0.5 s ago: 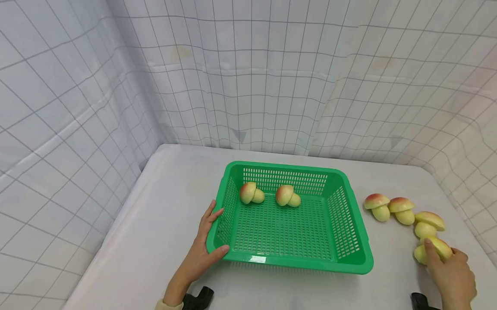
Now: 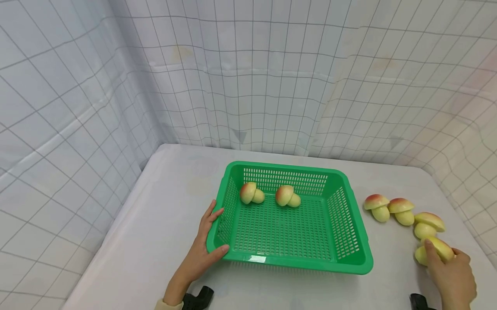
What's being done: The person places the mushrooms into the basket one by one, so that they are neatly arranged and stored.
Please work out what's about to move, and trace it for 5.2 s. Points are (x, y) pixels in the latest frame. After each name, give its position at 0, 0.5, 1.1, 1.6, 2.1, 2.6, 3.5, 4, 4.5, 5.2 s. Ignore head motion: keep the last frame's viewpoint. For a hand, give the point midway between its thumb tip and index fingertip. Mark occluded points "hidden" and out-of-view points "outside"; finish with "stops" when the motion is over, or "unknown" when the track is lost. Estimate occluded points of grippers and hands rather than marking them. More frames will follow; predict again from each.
yellow toy mushroom with red-tipped cap: (433, 251) (434, 249) (435, 246) (433, 238) (427, 229) (410, 219) (378, 193) (359, 188) (344, 185) (325, 188)
right hand: (435, 249) (433, 245) (434, 241) (432, 233) (423, 223) (404, 213) (371, 189) (351, 183) (335, 182) (312, 186)

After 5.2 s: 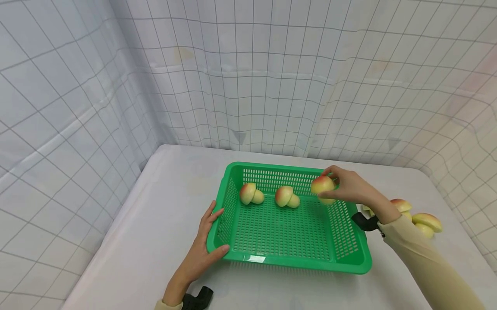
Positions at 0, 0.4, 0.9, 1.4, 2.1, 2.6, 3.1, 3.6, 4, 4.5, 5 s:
yellow toy mushroom with red-tipped cap: (324, 189) (318, 193) (315, 198) (313, 200) stops
right hand: (312, 186) (305, 191) (302, 196) (300, 198) (299, 200) (299, 199) (299, 198) (303, 196) (318, 182) (356, 173) (363, 184)

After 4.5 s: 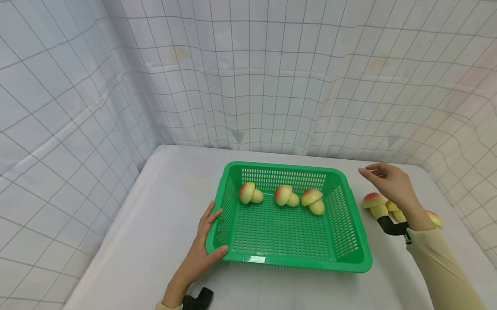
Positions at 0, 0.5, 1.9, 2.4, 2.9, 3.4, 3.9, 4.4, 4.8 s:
yellow toy mushroom with red-tipped cap: (375, 204) (375, 204) (373, 205) (371, 205) (370, 205) (369, 204) (370, 195) (370, 185) (363, 180)
right hand: (355, 171) (362, 182) (356, 199) (357, 197) (355, 198) (356, 196) (357, 186) (360, 175) (351, 170)

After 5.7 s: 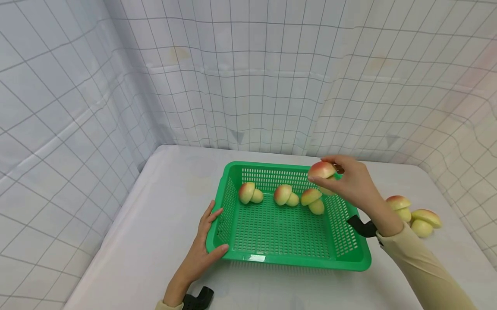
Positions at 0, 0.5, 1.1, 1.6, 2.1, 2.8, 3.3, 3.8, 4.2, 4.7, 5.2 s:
yellow toy mushroom with red-tipped cap: (323, 177) (292, 184) (265, 200) (256, 211) (252, 216) (251, 220) (250, 221) (250, 223) stops
right hand: (308, 170) (276, 183) (248, 202) (240, 211) (236, 218) (235, 222) (234, 222) (234, 221) (245, 211) (316, 173) (387, 178)

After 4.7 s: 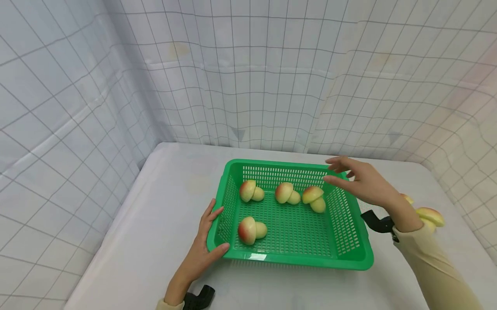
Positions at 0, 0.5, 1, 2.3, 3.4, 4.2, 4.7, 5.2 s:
yellow toy mushroom with red-tipped cap: (406, 199) (406, 199) (406, 199) (394, 202) (384, 199) (385, 194) (383, 185) (376, 181)
right hand: (317, 172) (389, 177) (395, 193) (384, 196) (375, 193) (376, 188) (376, 181) (367, 177)

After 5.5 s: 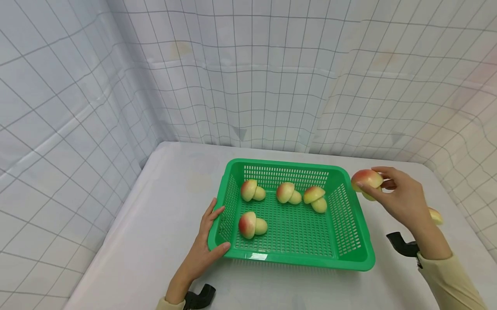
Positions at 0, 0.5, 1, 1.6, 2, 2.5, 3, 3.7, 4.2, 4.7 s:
yellow toy mushroom with red-tipped cap: (367, 183) (348, 185) (326, 191) (308, 202) (300, 209) (293, 218) (289, 221) (288, 223) (289, 227) (289, 227)
right hand: (358, 179) (336, 183) (314, 189) (294, 202) (285, 209) (279, 217) (276, 220) (275, 220) (290, 200) (390, 168)

